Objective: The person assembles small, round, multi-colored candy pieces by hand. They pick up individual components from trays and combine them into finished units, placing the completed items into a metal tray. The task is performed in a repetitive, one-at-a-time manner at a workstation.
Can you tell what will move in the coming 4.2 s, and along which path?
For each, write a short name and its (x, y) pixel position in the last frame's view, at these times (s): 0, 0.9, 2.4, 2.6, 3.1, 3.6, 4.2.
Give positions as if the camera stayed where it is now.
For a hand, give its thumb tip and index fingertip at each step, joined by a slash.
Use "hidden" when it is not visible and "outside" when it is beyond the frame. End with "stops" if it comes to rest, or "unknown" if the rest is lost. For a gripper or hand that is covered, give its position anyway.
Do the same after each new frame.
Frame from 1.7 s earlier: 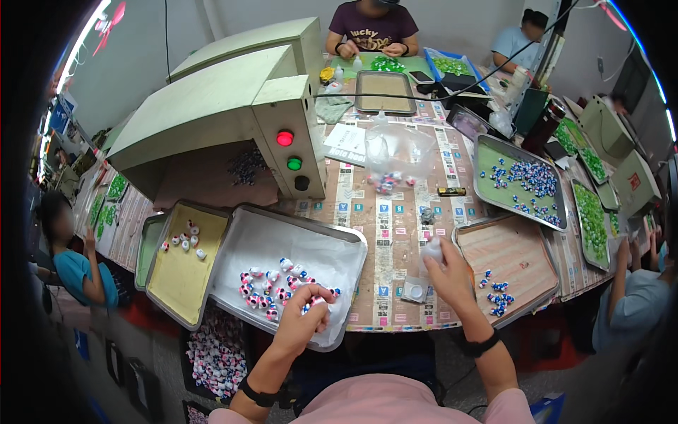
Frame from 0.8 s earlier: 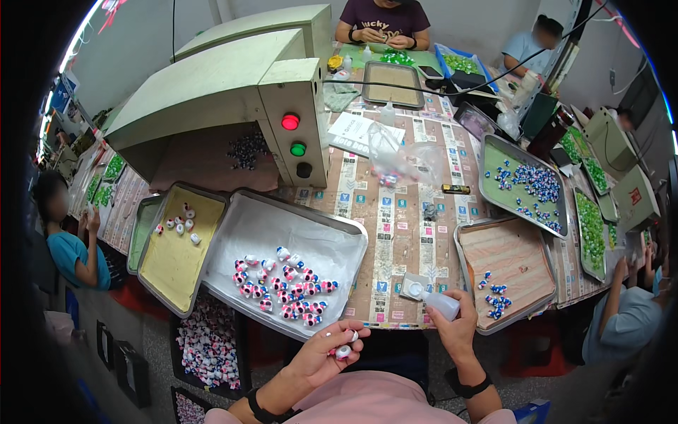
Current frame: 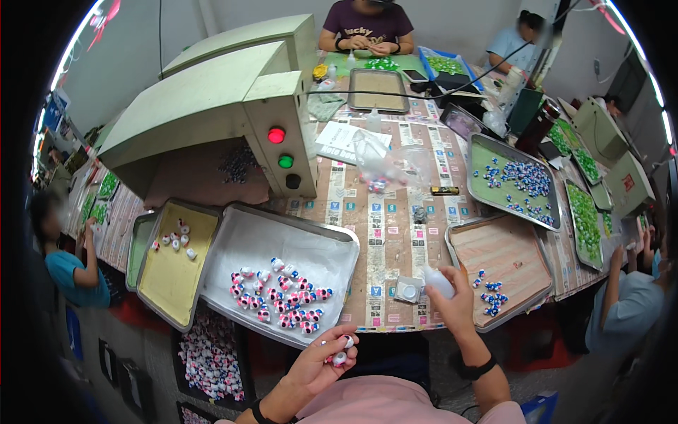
small white glue bottle: (439, 282) (417, 249) stops
round white and pink candy piece: (347, 341) (361, 336) (380, 332) (381, 330) (385, 326) (389, 331) (384, 332)
bunch of white and pink candy pieces: (338, 358) (351, 353) (365, 350) (366, 349) (367, 348) (360, 338) (353, 337)
small blue candy component: hidden hidden (415, 290) (415, 290) (403, 319) (395, 328) (390, 329)
left hand: (343, 340)/(352, 328) (356, 337)/(369, 326) (372, 332)/(384, 321) (375, 333)/(386, 320) (380, 333)/(385, 317) (386, 338)/(390, 322) (379, 337)/(385, 323)
right hand: (428, 288)/(441, 270) (478, 283)/(479, 276) (418, 295)/(418, 289) (419, 294)/(418, 287) (407, 323)/(406, 312) (399, 333)/(398, 322) (394, 336)/(393, 321)

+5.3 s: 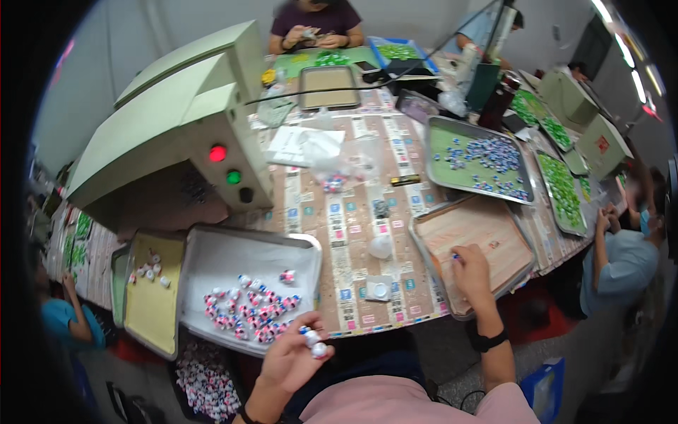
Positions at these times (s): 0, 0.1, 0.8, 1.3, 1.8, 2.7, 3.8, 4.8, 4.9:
bunch of white and pink candy pieces: (314, 342) (323, 345) (339, 345) (345, 344) (350, 342) (334, 343) (299, 339) (355, 335) (355, 335)
small blue candy component: (457, 257) (453, 261) (395, 298) (384, 290) (381, 290) (386, 291) (389, 289) (362, 332) (363, 334)
left hand: (298, 330)/(308, 315) (319, 337)/(328, 317) (335, 345)/(348, 326) (335, 343)/(348, 326) (341, 343)/(346, 332) (348, 347)/(344, 329) (294, 338)/(304, 328) (341, 334)/(356, 324) (341, 335)/(356, 325)
right hand: (457, 261)/(455, 251) (454, 268)/(453, 258) (398, 303)/(393, 293) (390, 294)/(388, 287) (387, 293)/(385, 287) (393, 294)/(391, 288) (396, 294)/(395, 286) (370, 337)/(366, 327) (370, 338)/(366, 328)

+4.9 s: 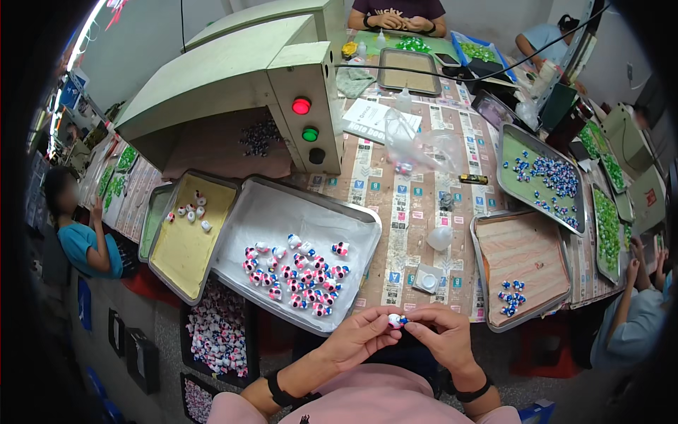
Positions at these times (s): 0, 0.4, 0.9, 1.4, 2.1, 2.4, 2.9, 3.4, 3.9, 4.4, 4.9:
bunch of white and pink candy pieces: (395, 320) (395, 326) (377, 311) hidden hidden hidden hidden hidden hidden hidden hidden
bunch of white and pink candy pieces: (185, 212) (185, 212) (185, 212) (185, 212) (202, 206) (206, 198) (198, 262) (377, 327) stops
small blue candy component: (404, 320) (400, 328) (385, 311) hidden hidden hidden hidden hidden hidden hidden hidden
small blue candy component: hidden hidden hidden hidden hidden hidden hidden (501, 286) (452, 304) (445, 293) (433, 280)
left hand: (382, 316)/(398, 310) (385, 322)/(397, 315) (370, 311)/(380, 301) (272, 252)/(263, 233) (215, 210)/(203, 197) (205, 203)/(199, 196) (192, 246)/(201, 233) (369, 322)/(379, 308) (385, 323)/(396, 309) (389, 329)/(398, 315) (390, 328)/(401, 315)
right hand: (409, 326)/(408, 315) (405, 332)/(406, 323) (398, 325)/(398, 312) (420, 317)/(416, 309) (418, 323)/(415, 313) (421, 323)/(419, 315) (516, 296)/(518, 288) (501, 288)/(500, 281) (456, 306)/(451, 296) (447, 298)/(446, 288) (437, 284)/(436, 278)

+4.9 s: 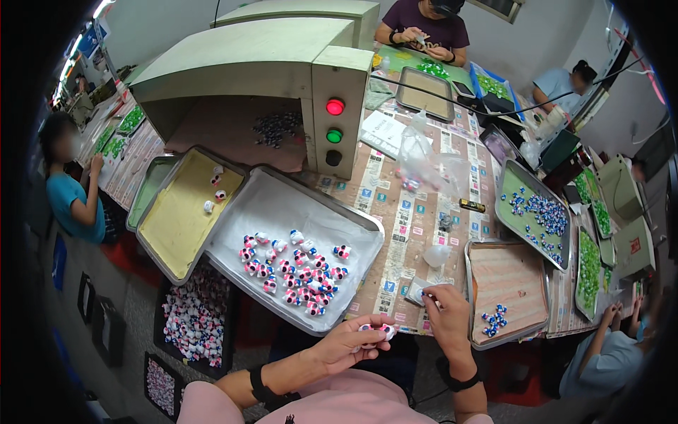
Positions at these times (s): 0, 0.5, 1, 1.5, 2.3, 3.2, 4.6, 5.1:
bunch of white and pink candy pieces: (376, 334) (377, 331) (381, 328) (380, 333) (355, 317) (299, 289) (301, 291) (352, 328)
small blue candy component: (425, 294) (424, 295) (403, 327) (397, 335) (371, 316) (314, 286) (315, 288) (362, 329)
small blue candy component: hidden hidden hidden hidden hidden (499, 311) (442, 329) (383, 339)
left hand: (381, 334)/(391, 323) (383, 328)/(392, 320) (384, 330)/(393, 320) (385, 336)/(391, 327) (358, 318)/(363, 312) (304, 290)/(309, 279) (304, 293)/(311, 283) (359, 339)/(353, 325)
right hand: (428, 298)/(428, 292) (426, 299)/(427, 293) (408, 332)/(410, 321) (401, 339)/(402, 329) (482, 317)/(488, 306) (495, 315)/(499, 305) (436, 334)/(438, 325) (370, 343)/(366, 339)

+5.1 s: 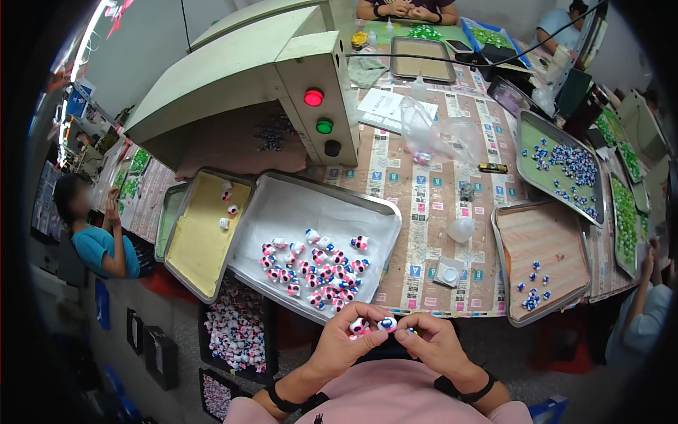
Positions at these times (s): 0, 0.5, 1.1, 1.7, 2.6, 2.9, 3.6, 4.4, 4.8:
bunch of white and pink candy pieces: (369, 326) (372, 332) (334, 308) (358, 336) (384, 335) (382, 335) (384, 333) (397, 323) (399, 325)
small blue candy component: (411, 330) (415, 333) (415, 327) (419, 322) (450, 315) (461, 307) (461, 286) (451, 281) (419, 324)
left hand: (385, 333)/(378, 319) (392, 341)/(387, 326) (354, 310)/(350, 298) (359, 314)/(374, 305) (383, 318)/(401, 315) (376, 314)/(394, 316) (385, 325)/(402, 314) (397, 325)/(409, 311) (402, 328)/(412, 313)
right hand: (398, 336)/(394, 332) (401, 337)/(398, 335) (408, 335)/(402, 321) (420, 331)/(416, 313) (446, 325)/(447, 310) (457, 314)/(460, 300) (464, 291)/(465, 282) (455, 289)/(454, 281) (424, 331)/(425, 319)

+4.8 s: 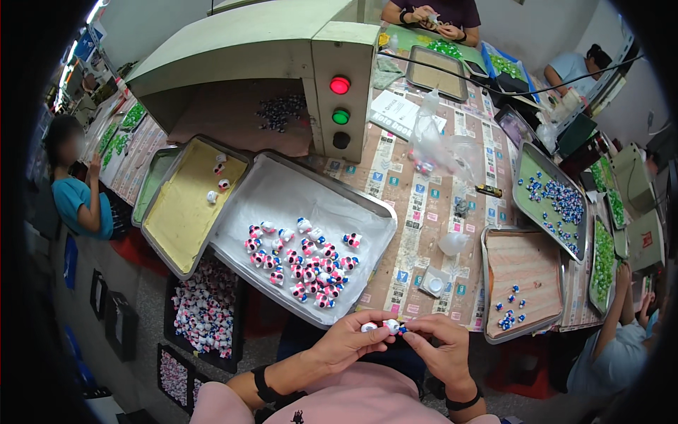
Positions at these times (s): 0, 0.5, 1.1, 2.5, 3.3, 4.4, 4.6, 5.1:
bunch of white and pink candy pieces: (380, 328) (377, 333) (285, 274) (384, 325) (395, 324) (282, 263) (281, 260) (378, 318)
small blue candy component: hidden hidden hidden (437, 286) (405, 325) hidden hidden hidden
left hand: (384, 330)/(394, 318) (385, 337)/(392, 323) (302, 280)/(301, 262) (379, 325)/(392, 313) (387, 327)/(397, 314) (293, 267)/(286, 246) (286, 259)/(283, 240) (375, 309)/(391, 298)
right hand: (406, 336)/(409, 325) (401, 342)/(403, 332) (502, 312)/(506, 301) (440, 292)/(441, 286) (410, 330)/(412, 318) (509, 304)/(513, 293) (508, 304)/(512, 292) (483, 304)/(485, 296)

